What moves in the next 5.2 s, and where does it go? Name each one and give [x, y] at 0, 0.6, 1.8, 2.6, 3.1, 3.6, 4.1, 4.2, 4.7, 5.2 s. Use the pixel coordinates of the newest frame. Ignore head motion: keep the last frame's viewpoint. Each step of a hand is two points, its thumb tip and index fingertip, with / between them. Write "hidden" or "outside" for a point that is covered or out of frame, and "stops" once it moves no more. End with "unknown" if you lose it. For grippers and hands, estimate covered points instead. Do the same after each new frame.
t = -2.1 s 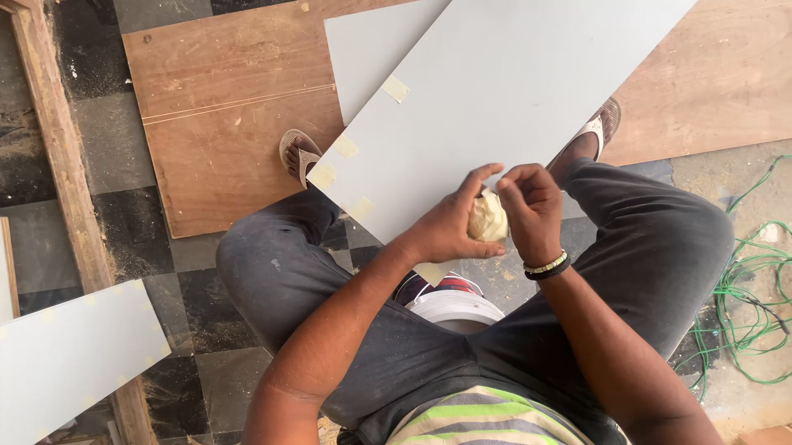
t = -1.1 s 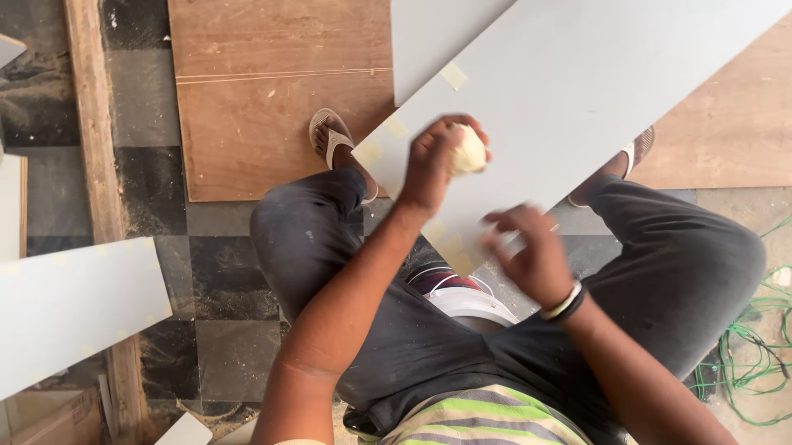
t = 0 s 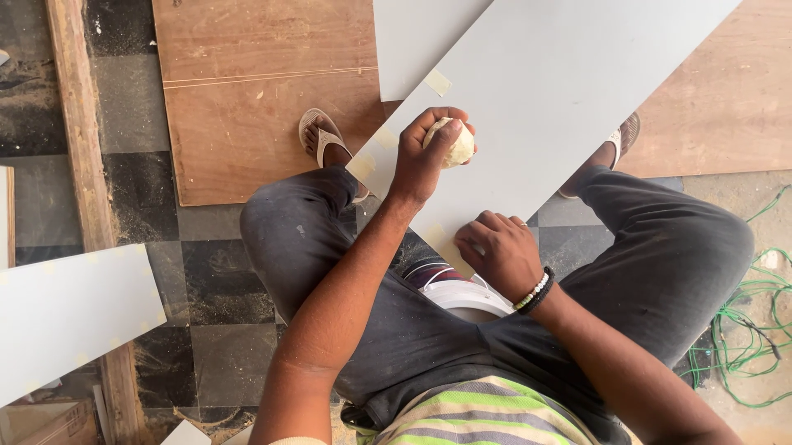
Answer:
ball of crumpled masking tape: [452, 142] [489, 166] [481, 169] [485, 174] [484, 174] [488, 180] [520, 172] [525, 172] [522, 190] [481, 160]
long white laminated panel: [538, 105] [555, 98] [531, 116] [528, 115] [543, 113] stops
left hand: [456, 122]/[466, 119] [499, 148]/[504, 148] [497, 152]/[499, 157] [501, 158]/[501, 162] [501, 161]/[504, 156] [493, 167]/[504, 156] [529, 218]/[508, 145] [518, 210]/[497, 134] [539, 233]/[527, 159] [505, 178]/[497, 135]
right hand: [458, 245]/[462, 241] [481, 279]/[483, 275] [498, 274]/[463, 280] [474, 272]/[459, 276] [453, 302]/[446, 295] [509, 189]/[516, 181] [508, 193]/[530, 151] [530, 187]/[535, 152] [559, 179]/[520, 155] [528, 271]/[534, 238]

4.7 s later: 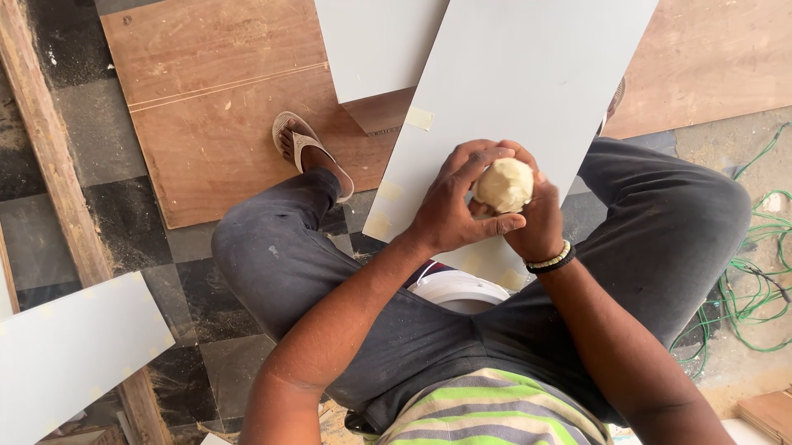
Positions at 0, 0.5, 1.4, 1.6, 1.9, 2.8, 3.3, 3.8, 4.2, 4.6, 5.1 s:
ball of crumpled masking tape: [504, 185] [459, 159] [453, 168] [457, 172] [456, 173] [472, 180] [468, 178] [478, 175] [470, 178] stops
long white laminated panel: [517, 109] [517, 109] [514, 113] [515, 115] [523, 115] [531, 111] [533, 114] [531, 111] [533, 113] stops
strip of masking tape: [419, 237] [419, 237] [419, 237] [419, 237] hidden hidden [459, 245] [463, 263] [458, 273] [454, 281] [449, 293]
left hand: [523, 228]/[506, 153] [485, 175]/[473, 132] [482, 168]/[475, 162] [487, 175]/[478, 170] [483, 182]/[483, 166] [496, 162]/[495, 168] [487, 156]/[489, 169] [504, 161]/[498, 167] [493, 160]/[491, 168] [490, 160]/[488, 171] [479, 149]/[489, 168]
right hand: [540, 172]/[500, 149] [516, 266]/[520, 232] [533, 275]/[534, 247] [527, 277]/[532, 251] [458, 264]/[458, 224] [458, 263]/[462, 234] [467, 253]/[468, 240] [467, 280]/[464, 264] [460, 306]/[449, 271] [452, 305]/[451, 259] [456, 306]/[473, 295]

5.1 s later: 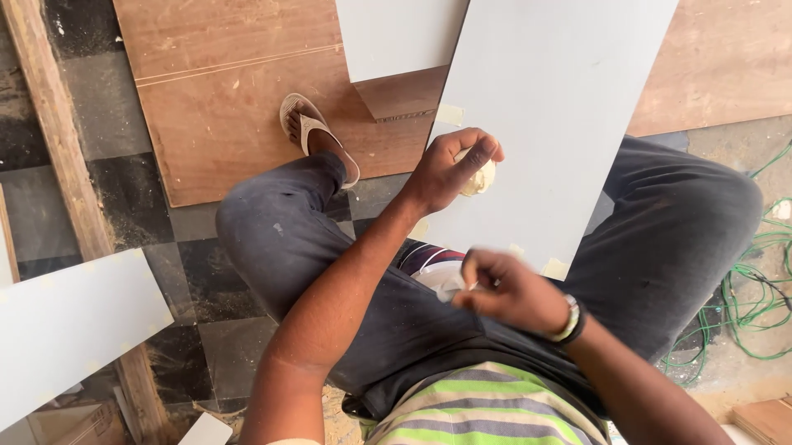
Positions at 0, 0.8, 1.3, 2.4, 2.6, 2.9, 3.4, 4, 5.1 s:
ball of crumpled masking tape: [475, 172] [494, 184] [491, 194] [468, 147] [468, 154] [473, 161] [472, 156] [470, 156] [497, 180]
strip of masking tape: [450, 289] [518, 174] hidden hidden hidden hidden hidden hidden hidden
strip of masking tape: [516, 252] [516, 252] [516, 252] [507, 249] [506, 249] [504, 249] [489, 267] [468, 277] [532, 197]
left hand: [489, 144]/[498, 164] [517, 213]/[520, 155] [512, 230]/[519, 141] [496, 161]/[479, 133] [497, 165]/[490, 149] [498, 165]/[489, 162] [498, 162]/[488, 157] [499, 161]/[484, 160] [521, 200]/[520, 171]
right hand: [457, 303]/[475, 292] [513, 185]/[521, 176] [515, 175]/[512, 180] [496, 269]/[505, 255] [504, 261]/[509, 252] [503, 250]/[506, 244] [485, 308]/[487, 279] [461, 300]/[462, 282] [534, 196]/[531, 211]

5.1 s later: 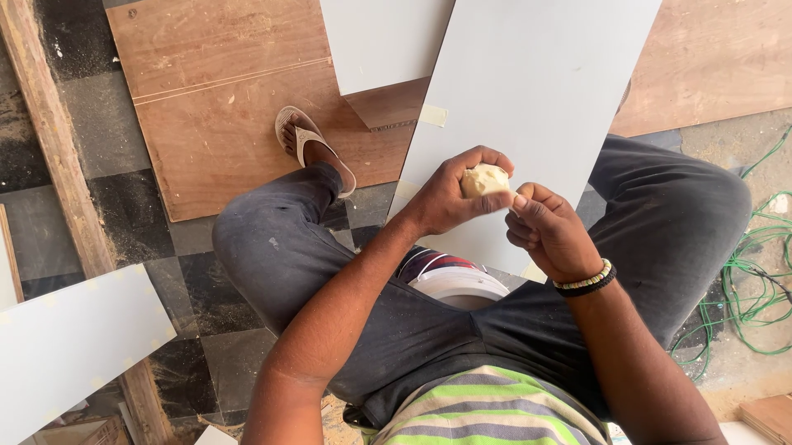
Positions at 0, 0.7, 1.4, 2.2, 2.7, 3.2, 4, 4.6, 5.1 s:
ball of crumpled masking tape: [485, 183] [462, 142] [465, 188] [475, 181] [472, 174] [477, 189] [478, 199] [461, 173] [462, 173]
strip of masking tape: [535, 272] [523, 262] [512, 252] [512, 255] [512, 257] [512, 257] [512, 257] [509, 260] [505, 258]
left hand: [510, 202]/[508, 173] [437, 123]/[472, 111] [482, 199]/[495, 189] [504, 201]/[491, 182] [498, 194]/[491, 174] [476, 181]/[491, 167] [497, 216]/[498, 182] [485, 179]/[492, 158] [488, 178]/[490, 157]
right hand: [523, 197]/[521, 212] [529, 252]/[537, 233] [512, 269]/[518, 255] [516, 264]/[524, 259] [510, 295]/[519, 279] [488, 209]/[511, 196] [527, 197]/[536, 193] [501, 274]/[505, 253] [505, 267]/[505, 251]

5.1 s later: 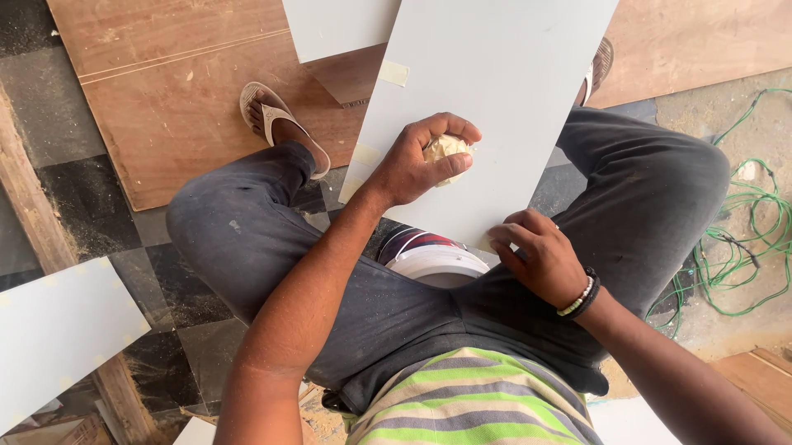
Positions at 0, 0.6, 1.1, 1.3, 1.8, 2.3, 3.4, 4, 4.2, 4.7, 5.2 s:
ball of crumpled masking tape: [447, 157] [446, 152] [448, 155] [450, 156] [457, 164] [467, 177] [449, 161] [489, 165] [480, 176] [402, 122] [387, 115]
long white laminated panel: [480, 89] [486, 91] [484, 98] [487, 96] [499, 91] [511, 83] [511, 83] [511, 83] [511, 83] [513, 86] [526, 85]
strip of masking tape: [493, 242] [509, 251] [541, 241] [532, 238] [526, 237] [546, 122] hidden [493, 194] [505, 199] hidden hidden
left hand: [472, 161]/[475, 140] [470, 153]/[471, 140] [470, 154]/[472, 141] [475, 155]/[474, 142] [481, 167]/[481, 148] [487, 178]/[494, 130] [448, 128]/[459, 139] [498, 213]/[503, 141] [504, 214]/[505, 147] [432, 121]/[426, 107] [381, 83]/[394, 91]
right hand: [494, 252]/[494, 236] [503, 256]/[510, 250] [524, 248]/[525, 243] [513, 249]/[515, 236] [514, 248]/[520, 233] [523, 172]/[559, 123] [486, 202]/[493, 173] [496, 196]/[503, 156] [499, 198]/[492, 174] [520, 162]/[587, 112] [573, 150]/[617, 121]

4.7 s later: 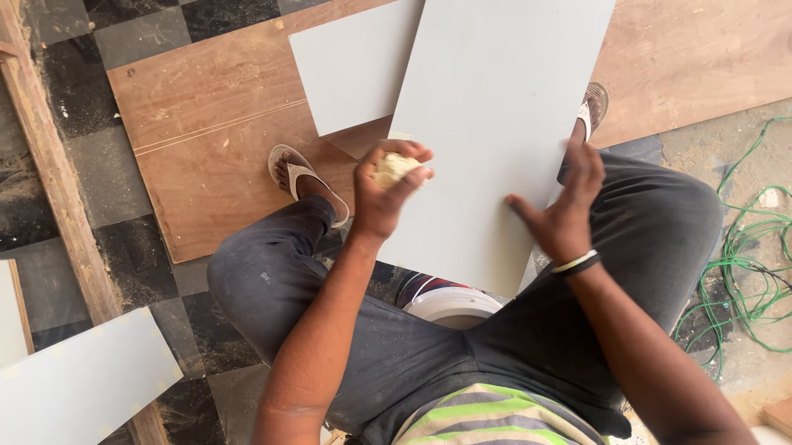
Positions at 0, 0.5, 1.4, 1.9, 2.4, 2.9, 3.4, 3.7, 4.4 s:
ball of crumpled masking tape: [396, 171] [383, 165] [420, 186] [427, 189] [426, 193] [425, 196] [434, 199] [451, 203] [459, 213]
long white laminated panel: [493, 130] [505, 127] [521, 121] [556, 97] [552, 90] [547, 88] [549, 91] [542, 92] [542, 92]
strip of masking tape: [398, 136] [398, 136] [398, 136] hidden hidden hidden [531, 192] [526, 190] [490, 195]
left hand: [422, 168]/[416, 155] [375, 138]/[387, 143] [453, 188]/[433, 177] [460, 192]/[441, 177] [455, 185]/[440, 177] [453, 185]/[439, 179] [459, 187]/[449, 184] [451, 191]/[463, 183] [467, 203]/[474, 203]
right hand: [513, 195]/[568, 145] [565, 178]/[602, 148] [493, 287]/[472, 239] [481, 184]/[508, 150] [508, 190]/[511, 136] [502, 204]/[523, 172] [519, 190]/[525, 181] [522, 181]/[527, 182] [450, 274]/[465, 223]

